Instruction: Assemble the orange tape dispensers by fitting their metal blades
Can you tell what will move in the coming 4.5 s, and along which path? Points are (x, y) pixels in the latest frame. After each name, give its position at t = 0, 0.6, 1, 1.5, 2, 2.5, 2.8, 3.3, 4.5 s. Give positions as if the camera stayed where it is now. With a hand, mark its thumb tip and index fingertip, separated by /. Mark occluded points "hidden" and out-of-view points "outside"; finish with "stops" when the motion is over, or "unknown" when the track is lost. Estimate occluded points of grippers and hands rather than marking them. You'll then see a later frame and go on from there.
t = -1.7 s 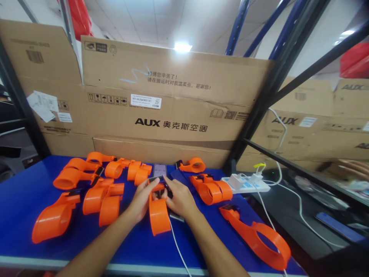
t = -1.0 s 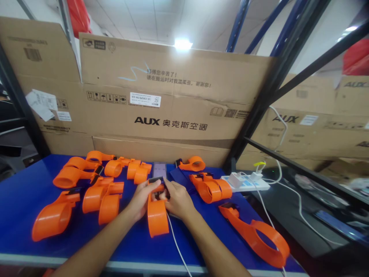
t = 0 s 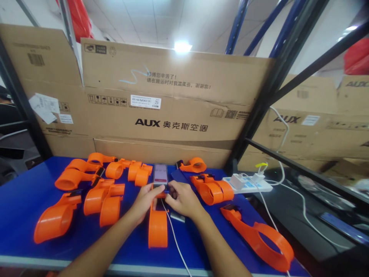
orange tape dispenser: (157, 222) (154, 222) (149, 219) (141, 214) (148, 217) (155, 220) (155, 219) (145, 213) (152, 214)
black blade holder: (159, 187) (161, 186) (155, 182) (145, 177) (152, 181) (160, 185) (163, 185) (164, 188) hidden
right hand: (170, 195)/(169, 193) (178, 179)/(174, 183) (178, 181)/(176, 180) (180, 192)/(176, 195) (175, 185)/(172, 187) (166, 190)/(161, 179) (168, 187)/(163, 182) (170, 189)/(168, 186) (162, 189)/(159, 179)

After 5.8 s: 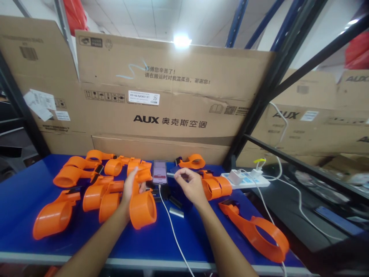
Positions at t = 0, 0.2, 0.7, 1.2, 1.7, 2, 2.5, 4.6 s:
orange tape dispenser: (142, 204) (144, 206) (146, 204) (151, 191) (154, 179) (149, 185) (129, 190) (114, 196)
left hand: (138, 166)/(144, 181) (141, 168)/(142, 186) (141, 169)/(142, 183) (142, 168)/(150, 168) (164, 188)/(154, 166) (153, 194)/(150, 172) (130, 197)/(130, 179) unknown
right hand: (174, 175)/(175, 178) (160, 202)/(160, 202) (159, 197)/(154, 191) (158, 202)/(153, 181) (163, 188)/(160, 170) (165, 186)/(159, 176) (171, 176)/(166, 176) (106, 213)/(111, 183)

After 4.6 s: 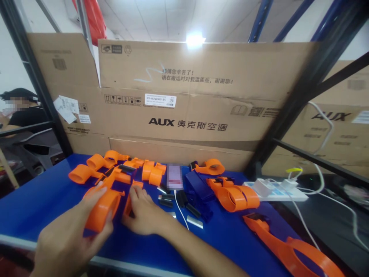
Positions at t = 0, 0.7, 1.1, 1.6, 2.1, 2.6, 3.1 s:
orange tape dispenser: (131, 200) (124, 203) stops
orange tape dispenser: hidden (180, 194) (182, 203) (175, 202) (172, 202) (176, 206) (178, 207)
black blade holder: hidden (187, 170) (189, 174) (175, 170) (176, 171) (176, 173) (179, 174)
right hand: (124, 217)/(128, 187) (181, 171)/(181, 165) (186, 178)/(188, 166) (181, 181)/(184, 179) (181, 182)/(183, 181) (183, 186)/(182, 186) (187, 187)/(191, 192)

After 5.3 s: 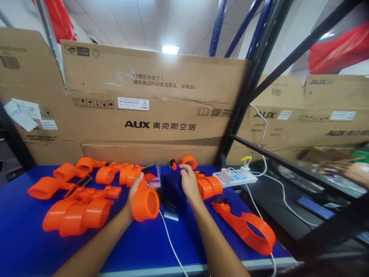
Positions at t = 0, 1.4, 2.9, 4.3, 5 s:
orange tape dispenser: hidden (153, 205) (154, 205) (152, 214) (148, 210)

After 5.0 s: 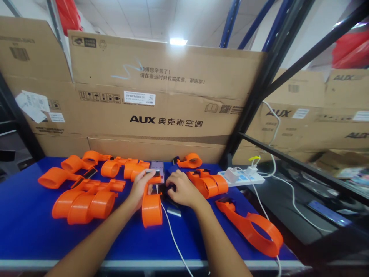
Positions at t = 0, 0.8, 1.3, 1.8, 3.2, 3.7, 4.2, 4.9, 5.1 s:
orange tape dispenser: (152, 205) (144, 199) (137, 195) (146, 201) hidden (144, 193) (154, 184) (128, 219) (129, 219)
black blade holder: (155, 174) (164, 173) (160, 186) hidden hidden hidden hidden hidden hidden
left hand: (155, 171)/(155, 173) (140, 160)/(148, 169) (134, 158)/(141, 165) (148, 166)/(153, 175) unknown
right hand: (173, 188)/(168, 187) (166, 176)/(164, 171) (157, 188)/(155, 183) (162, 178)/(160, 177) (162, 186)/(163, 189) (155, 194)/(151, 179) (158, 190)/(156, 171) (133, 223)/(128, 202) (134, 222)/(129, 201)

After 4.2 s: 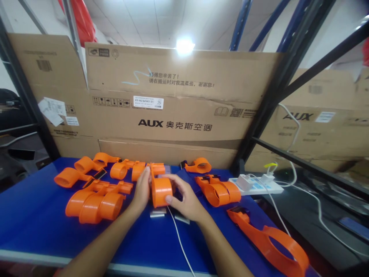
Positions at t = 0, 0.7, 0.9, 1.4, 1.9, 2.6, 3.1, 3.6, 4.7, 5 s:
orange tape dispenser: (161, 189) (135, 223) (136, 224) (131, 225) (132, 217) (105, 216) stops
orange tape dispenser: (87, 165) (88, 164) (87, 164) (83, 162) (101, 161) (137, 160) (150, 175) (171, 166) (178, 187) (167, 199)
orange tape dispenser: (71, 178) (71, 178) (71, 178) (70, 177) (87, 180) (123, 185) (133, 201) (134, 204) (131, 190) (131, 190)
left hand: (150, 168)/(154, 166) (93, 157)/(86, 153) (91, 163)/(84, 161) (90, 161)/(81, 157) unknown
right hand: (165, 195)/(163, 175) (140, 228)/(135, 206) (141, 227)/(136, 205) (134, 238)/(132, 211) (133, 222)/(134, 202) (123, 220)/(128, 189) (160, 185)/(159, 180) (182, 175)/(182, 169) (176, 170)/(178, 161) (174, 176)/(177, 160)

